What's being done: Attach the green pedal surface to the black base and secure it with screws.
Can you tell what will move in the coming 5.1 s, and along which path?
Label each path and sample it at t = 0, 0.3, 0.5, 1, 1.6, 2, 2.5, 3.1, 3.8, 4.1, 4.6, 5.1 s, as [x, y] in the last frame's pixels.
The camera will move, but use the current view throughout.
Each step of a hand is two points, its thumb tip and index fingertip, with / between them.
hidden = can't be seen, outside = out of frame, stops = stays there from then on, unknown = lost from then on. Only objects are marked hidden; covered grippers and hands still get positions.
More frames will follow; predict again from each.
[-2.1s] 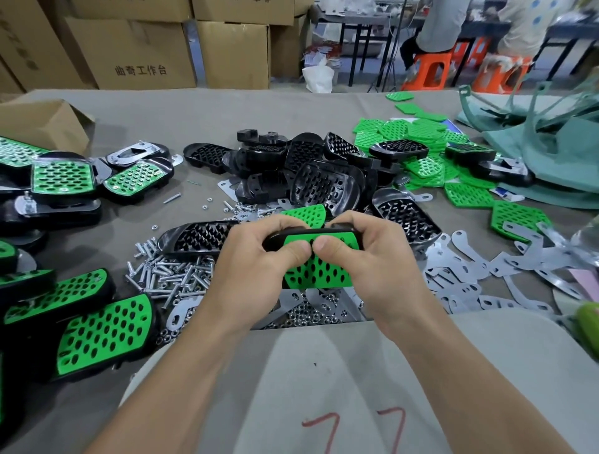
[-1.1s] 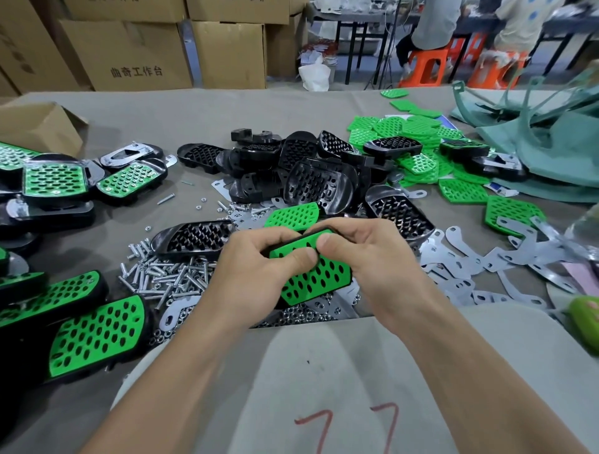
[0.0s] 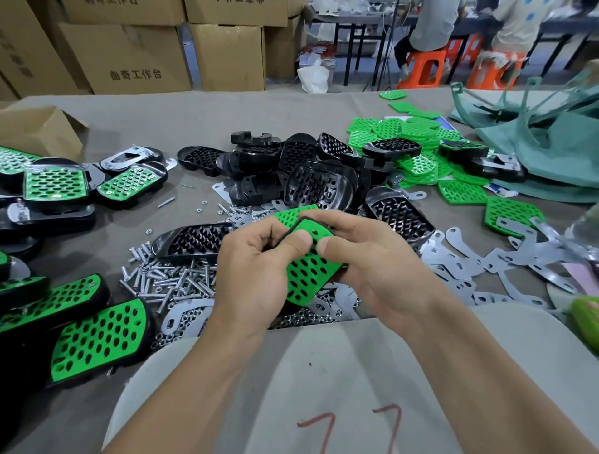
green perforated pedal with black base: [307, 263] [311, 259] [307, 268] [304, 263] [300, 264] [300, 254] [298, 276] [264, 264] [286, 254] [293, 262] [294, 263] [310, 265]
left hand: [306, 232]/[287, 257] [310, 231]/[312, 226] [307, 226]/[320, 221] [305, 235]/[315, 217] [301, 231]/[307, 222] [290, 223]/[296, 220] [301, 210]/[305, 230] [228, 179]/[231, 245] [253, 202]/[258, 244] [257, 206]/[269, 256] [266, 226]/[278, 246] [281, 223]/[278, 266]
right hand: [318, 249]/[300, 222] [324, 243]/[315, 223] [319, 252]/[308, 231] [321, 245]/[316, 226] [313, 242]/[305, 221] [309, 243]/[298, 225] [294, 268]/[286, 265] [258, 263]/[272, 260] [295, 232]/[288, 224] [302, 216]/[298, 240] [300, 221]/[289, 242] [332, 221]/[325, 255]

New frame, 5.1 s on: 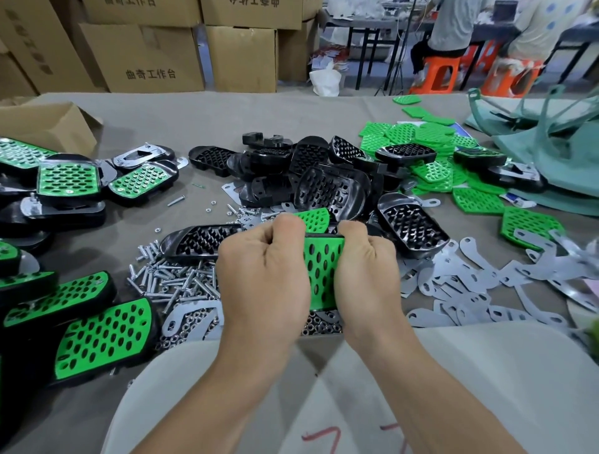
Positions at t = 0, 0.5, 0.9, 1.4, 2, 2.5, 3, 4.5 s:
green perforated pedal with black base: [319, 271] [321, 271] [311, 276] [297, 266] [304, 267] [316, 253] [314, 253] [334, 270]
left hand: [291, 227]/[287, 271] [282, 199]/[271, 267] [285, 224]/[288, 264] [254, 211]/[260, 259] [278, 227]/[283, 257] [267, 202]/[276, 264] [275, 198]/[279, 267] [304, 266]/[313, 221]
right hand: [343, 227]/[334, 262] [350, 211]/[365, 264] [336, 207]/[321, 256] [294, 247]/[293, 252] [307, 246]/[288, 259] [328, 231]/[315, 238] [323, 234]/[309, 240] [322, 250]/[319, 253]

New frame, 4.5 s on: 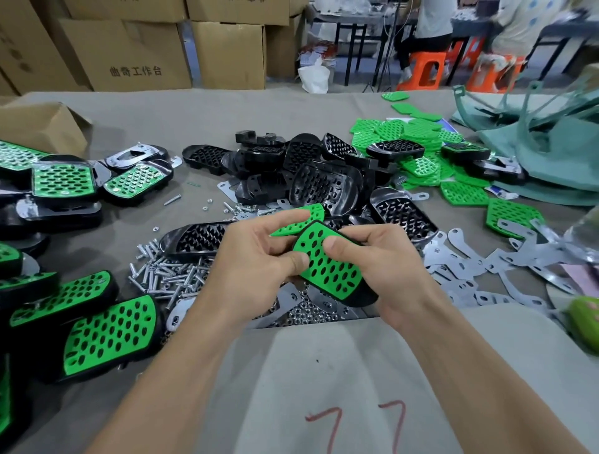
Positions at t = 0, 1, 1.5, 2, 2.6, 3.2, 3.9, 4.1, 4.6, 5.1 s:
green perforated pedal with black base: [331, 262] [319, 235] [323, 236] [328, 241] [318, 221] [305, 232] [307, 259] [310, 265] [307, 260] [305, 267]
left hand: [302, 259]/[310, 215] [299, 257]/[293, 208] [310, 248]/[302, 208] [307, 245]/[306, 209] [297, 234]/[293, 204] [295, 250]/[286, 206] [294, 256]/[318, 210] [293, 250]/[319, 214] [283, 247]/[308, 219] [289, 250]/[306, 223]
right hand: [319, 243]/[317, 245] [324, 271]/[322, 229] [338, 221]/[329, 222] [324, 223]/[327, 228] [326, 236]/[321, 217] [311, 245]/[308, 230] [310, 230]/[298, 228] [312, 231]/[301, 233] [308, 230]/[296, 232] [302, 236]/[294, 234]

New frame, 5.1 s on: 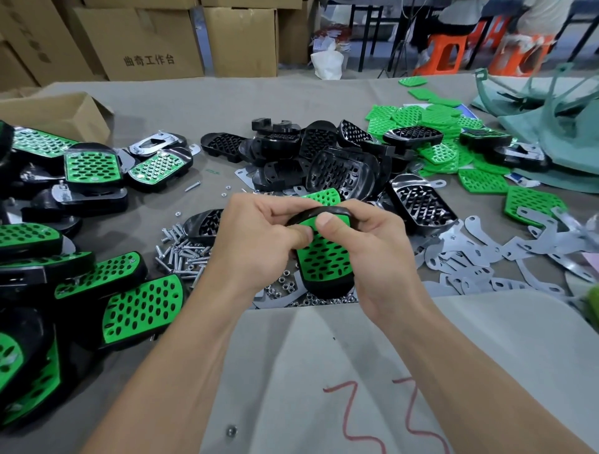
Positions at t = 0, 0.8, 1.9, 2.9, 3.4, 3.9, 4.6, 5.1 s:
green perforated pedal with black base: [323, 251] [326, 237] [321, 233] [189, 205] [235, 215] [293, 236] [289, 242] [303, 242]
left hand: [307, 235]/[324, 208] [297, 219]/[309, 192] [307, 206]/[325, 201] [171, 164]/[179, 172] [221, 175]/[229, 183] [285, 191]/[296, 194] [290, 198]/[299, 207] [304, 199]/[314, 198]
right hand: [321, 221]/[313, 218] [328, 214]/[313, 199] [340, 204]/[324, 202] [240, 254]/[241, 259] [289, 211]/[288, 200] [311, 203]/[308, 195] [299, 213]/[299, 207] [310, 219]/[332, 200]

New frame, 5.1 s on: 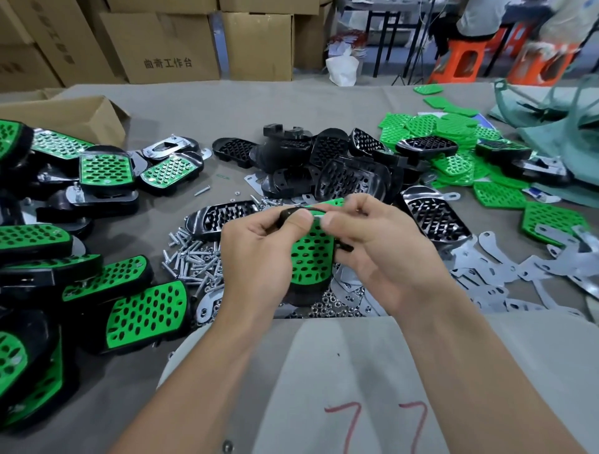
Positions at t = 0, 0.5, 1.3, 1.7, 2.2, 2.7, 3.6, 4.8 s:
green perforated pedal with black base: [308, 255] [306, 252] [206, 216] [209, 219] [230, 225] [218, 223] [295, 255] [303, 252]
silver screw: [318, 216] [312, 203] [299, 232] hidden hidden hidden hidden hidden
left hand: [311, 211]/[321, 209] [310, 205]/[317, 212] [184, 183]/[185, 180] [187, 185]/[189, 183] [216, 186]/[218, 191] [201, 187]/[190, 195] [298, 217]/[301, 211] [295, 223]/[308, 209]
right hand: [316, 231]/[340, 212] [308, 230]/[331, 214] [298, 235]/[287, 228] [286, 247]/[281, 253] [295, 273]/[275, 258] [281, 260]/[272, 261] [317, 216]/[316, 211] [306, 214]/[315, 220]

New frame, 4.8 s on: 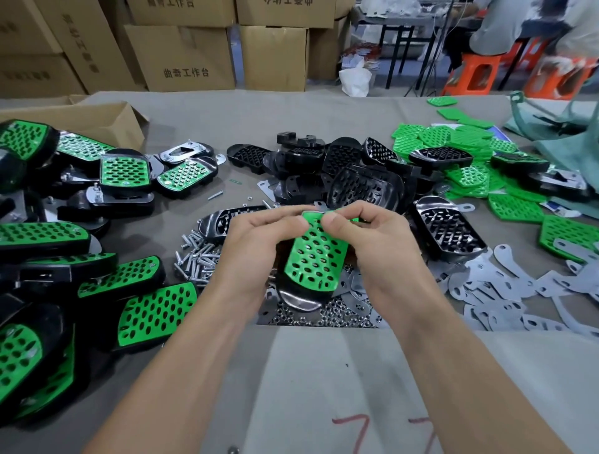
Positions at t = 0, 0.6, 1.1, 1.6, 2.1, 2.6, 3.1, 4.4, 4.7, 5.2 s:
green perforated pedal with black base: [314, 258] [331, 234] [337, 234] [328, 230] [259, 190] [263, 193] [285, 200] [305, 195] [306, 195] [297, 195]
silver screw: [317, 220] hidden hidden hidden [272, 158] [278, 160] [299, 169] [330, 170] [330, 170] [304, 159]
silver screw: hidden hidden hidden hidden hidden hidden [299, 224] [313, 226] [313, 227] hidden
left hand: [307, 229]/[321, 216] [313, 254]/[325, 239] [323, 248]/[335, 232] [311, 249]/[320, 226] [251, 215]/[251, 196] [256, 218]/[253, 198] [279, 230]/[274, 207] [298, 226]/[298, 196] [301, 225]/[301, 197] [293, 227]/[289, 207]
right hand: [318, 220]/[328, 227] [349, 200]/[355, 209] [357, 200]/[365, 212] [349, 201]/[352, 213] [311, 252]/[294, 246] [284, 264]/[275, 262] [307, 224]/[311, 217] [323, 227]/[320, 228] [322, 225]/[323, 223] [308, 212]/[315, 207]

